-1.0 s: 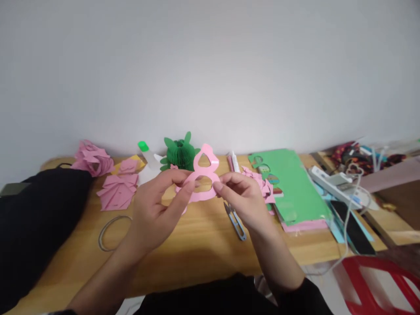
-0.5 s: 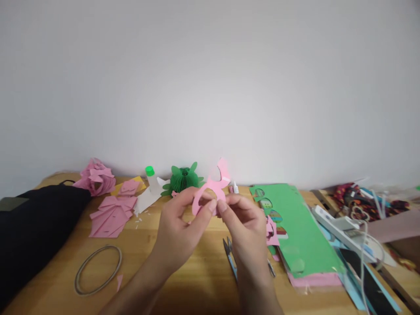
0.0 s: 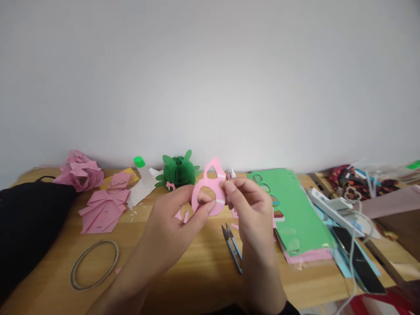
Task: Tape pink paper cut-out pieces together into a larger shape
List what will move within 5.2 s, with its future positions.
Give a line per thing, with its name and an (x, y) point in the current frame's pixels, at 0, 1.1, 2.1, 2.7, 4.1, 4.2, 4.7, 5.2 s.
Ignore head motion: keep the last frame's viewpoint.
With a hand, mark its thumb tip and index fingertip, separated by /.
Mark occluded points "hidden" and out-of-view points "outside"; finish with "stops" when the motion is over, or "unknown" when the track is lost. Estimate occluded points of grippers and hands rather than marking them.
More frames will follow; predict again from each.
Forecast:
pink figure-eight paper cut-out: (210, 186) (199, 196) (205, 198) (208, 198) (213, 200) (213, 200) (212, 202) (210, 206)
left hand: (207, 202)/(206, 213) (192, 193)/(191, 167) (201, 196)/(211, 192) (202, 194)/(210, 192) (206, 196)/(216, 192) (206, 195)/(214, 191) (204, 195)/(215, 192) (202, 208)/(199, 171)
right hand: (224, 182)/(223, 189) (209, 196)/(208, 196) (216, 206)/(208, 203) (217, 205)/(211, 206) (219, 209)/(214, 210) (220, 209)/(214, 210) (220, 209)/(212, 210) (220, 207)/(216, 213)

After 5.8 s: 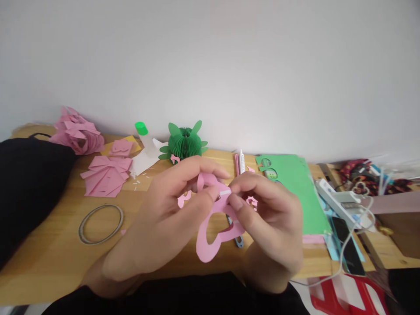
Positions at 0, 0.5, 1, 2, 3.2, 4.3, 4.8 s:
pink figure-eight paper cut-out: (219, 210) (217, 205) (215, 206) (215, 217) (225, 183) (221, 182) (228, 179)
left hand: (210, 186)/(231, 182) (214, 188)/(228, 173) (218, 189)/(228, 170) (231, 196)/(235, 178) (217, 179)/(230, 175) (216, 179)/(238, 183) (219, 180)/(241, 179)

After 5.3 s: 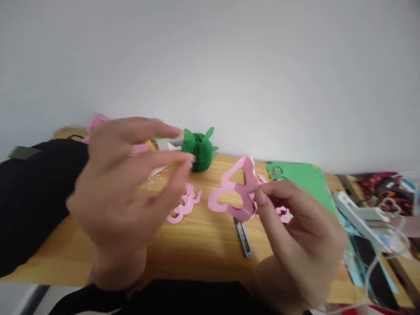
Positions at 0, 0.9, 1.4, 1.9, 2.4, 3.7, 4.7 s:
pink figure-eight paper cut-out: (236, 189) (239, 183) (230, 208) (226, 203) (218, 199) (232, 159) (220, 168)
left hand: (182, 159)/(186, 152) (152, 163)/(150, 164) (241, 199)/(238, 152) (236, 194)/(238, 158) (230, 193)/(232, 161) (243, 183)/(245, 183) (228, 181)/(238, 184)
right hand: (257, 194)/(255, 200) (259, 185)/(255, 191) (247, 194)/(247, 199) (243, 192)/(244, 200) (243, 196)/(239, 198) (250, 181)/(248, 182) (243, 185)/(238, 179)

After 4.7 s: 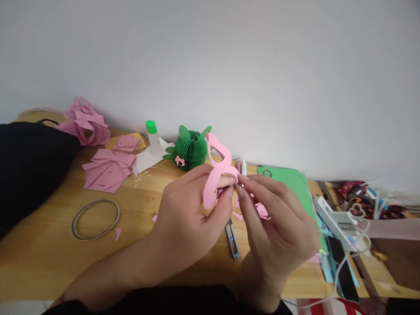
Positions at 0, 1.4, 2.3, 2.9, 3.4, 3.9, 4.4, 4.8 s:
pink figure-eight paper cut-out: (220, 169) (229, 169) (238, 168) (12, 182) (91, 189) (185, 203) (212, 225) (211, 225)
left hand: (227, 183)/(237, 188) (227, 188)/(234, 188) (222, 187)/(232, 192) (25, 204)/(39, 196) (99, 210)/(109, 210) (191, 241)/(196, 221) (211, 216)/(207, 228) (206, 215)/(207, 223)
right hand: (241, 188)/(238, 182) (242, 192)/(241, 183) (249, 189)/(245, 193) (143, 173)/(140, 175) (139, 178)/(132, 183) (197, 203)/(199, 207) (213, 230)/(220, 229) (229, 212)/(221, 220)

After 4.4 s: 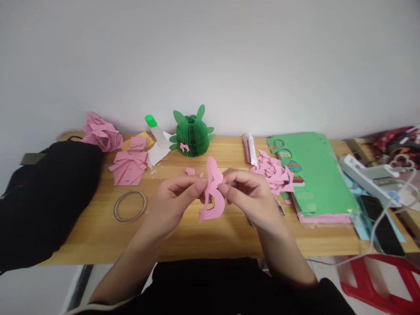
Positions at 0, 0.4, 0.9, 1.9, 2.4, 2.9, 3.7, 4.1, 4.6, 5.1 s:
pink figure-eight paper cut-out: (213, 189) (213, 189) (209, 192) (213, 179) (220, 191) (223, 193) (229, 194) (229, 193) (226, 192) (222, 189)
left hand: (210, 181)/(210, 193) (209, 184)/(212, 191) (210, 182)/(212, 192) (231, 199)/(228, 211) (235, 207)/(230, 214) (222, 209)/(226, 221) (233, 236)/(230, 214) (222, 218)/(225, 216) (218, 212)/(218, 212) (217, 212)/(218, 209)
right hand: (212, 191)/(221, 192) (225, 175)/(221, 184) (209, 177)/(217, 186) (213, 177)/(223, 187) (218, 181)/(227, 193) (229, 193)/(225, 185) (225, 200)/(230, 197) (228, 201)/(232, 196) (233, 200)/(235, 193) (231, 197)/(231, 191)

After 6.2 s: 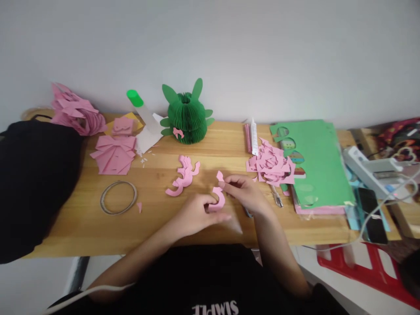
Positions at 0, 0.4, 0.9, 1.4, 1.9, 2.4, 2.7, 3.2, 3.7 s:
pink figure-eight paper cut-out: (218, 192) (197, 198) (208, 192) (208, 187) stops
thin roll of double-sided tape: (119, 198) (119, 198) (119, 198) (114, 199) (146, 195) (186, 197) (195, 208) (199, 199) (204, 202)
blue thread snips: (248, 211) (248, 211) (248, 211) (248, 211) (248, 211) (244, 200) (243, 196) (241, 192) (239, 189)
left hand: (229, 216)/(214, 219) (196, 207)/(192, 214) (197, 206)/(205, 201) (153, 197)/(157, 196) (140, 211)/(140, 208) (196, 208)/(199, 204) (201, 205)/(201, 187) (203, 200)/(201, 188) (211, 202)/(203, 183)
right hand: (217, 183)/(221, 193) (210, 188)/(214, 197) (218, 186)/(217, 190) (217, 186)/(217, 189) (189, 206)/(184, 202) (204, 203)/(197, 193) (211, 201)/(203, 197) (242, 193)/(242, 191) (236, 191)/(234, 188)

